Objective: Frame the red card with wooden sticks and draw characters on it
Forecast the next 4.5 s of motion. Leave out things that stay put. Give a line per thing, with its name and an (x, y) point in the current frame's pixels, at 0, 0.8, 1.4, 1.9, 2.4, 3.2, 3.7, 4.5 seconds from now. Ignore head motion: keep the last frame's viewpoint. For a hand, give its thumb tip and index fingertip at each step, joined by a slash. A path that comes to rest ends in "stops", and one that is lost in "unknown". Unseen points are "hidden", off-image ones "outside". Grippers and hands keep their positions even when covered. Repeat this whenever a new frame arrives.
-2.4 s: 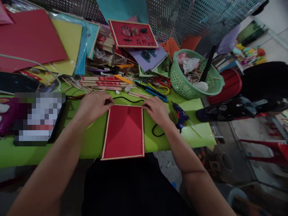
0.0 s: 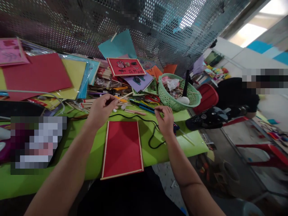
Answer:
thin wooden stick: (124, 97) (104, 85) (103, 85) (119, 94) (126, 99) (128, 102) stops
orange-handled cutting pliers: (118, 94) (113, 93) (120, 93) (133, 106) (133, 110) stops
left hand: (118, 101)/(118, 102) (100, 91)/(100, 93) (100, 92)/(101, 95) (115, 99)/(115, 101) (122, 104)/(123, 105) (124, 107)/(124, 108) stops
right hand: (156, 110)/(155, 109) (117, 100)/(115, 90) (123, 100)/(119, 89) (134, 114)/(130, 102) (133, 118)/(129, 107) (133, 120)/(129, 109) stops

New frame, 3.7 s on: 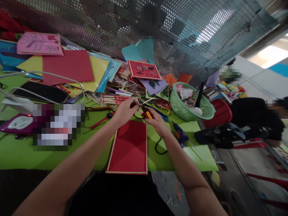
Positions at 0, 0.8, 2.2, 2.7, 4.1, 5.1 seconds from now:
right hand: (145, 120)/(142, 108) (145, 121)/(142, 110) (146, 117)/(143, 110) (147, 115)/(144, 111) (147, 117)/(145, 112) (147, 118)/(145, 113)

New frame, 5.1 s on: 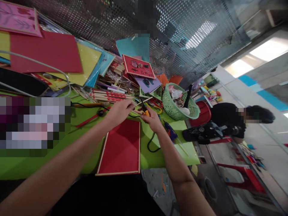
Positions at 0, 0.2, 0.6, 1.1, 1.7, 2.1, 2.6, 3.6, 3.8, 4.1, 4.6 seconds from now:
right hand: (141, 116)/(139, 112) (141, 116)/(140, 112) (141, 116)/(139, 110) (140, 116)/(138, 108) (141, 116)/(138, 108) (142, 117)/(138, 109) (142, 118)/(139, 110) (141, 116)/(139, 111) (141, 112)/(138, 106) (138, 109)/(138, 108) (137, 108)/(139, 109)

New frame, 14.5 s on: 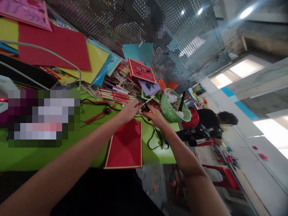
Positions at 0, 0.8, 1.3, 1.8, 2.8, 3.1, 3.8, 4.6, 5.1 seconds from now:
thin wooden stick: (145, 102) (145, 103) (143, 100) (144, 101) (137, 86) (144, 104) (144, 108) (143, 106) (141, 112)
orange-handled cutting pliers: (148, 110) (147, 110) (145, 108) (146, 107) (132, 94) stops
left hand: (142, 106)/(139, 110) (141, 107)/(139, 110) (139, 104)/(139, 106) (140, 104)/(141, 106) (133, 92)/(133, 96) (142, 107)/(139, 110) (143, 109)/(140, 114) (143, 109)/(144, 109) (138, 116)/(144, 112)
right hand: (143, 113)/(142, 111) (143, 113)/(143, 113) (141, 112)/(139, 108) (143, 112)/(140, 108) (141, 95)/(138, 92) (148, 106)/(144, 100) (147, 108)/(145, 110) (153, 108)/(151, 102) (144, 116)/(141, 118)

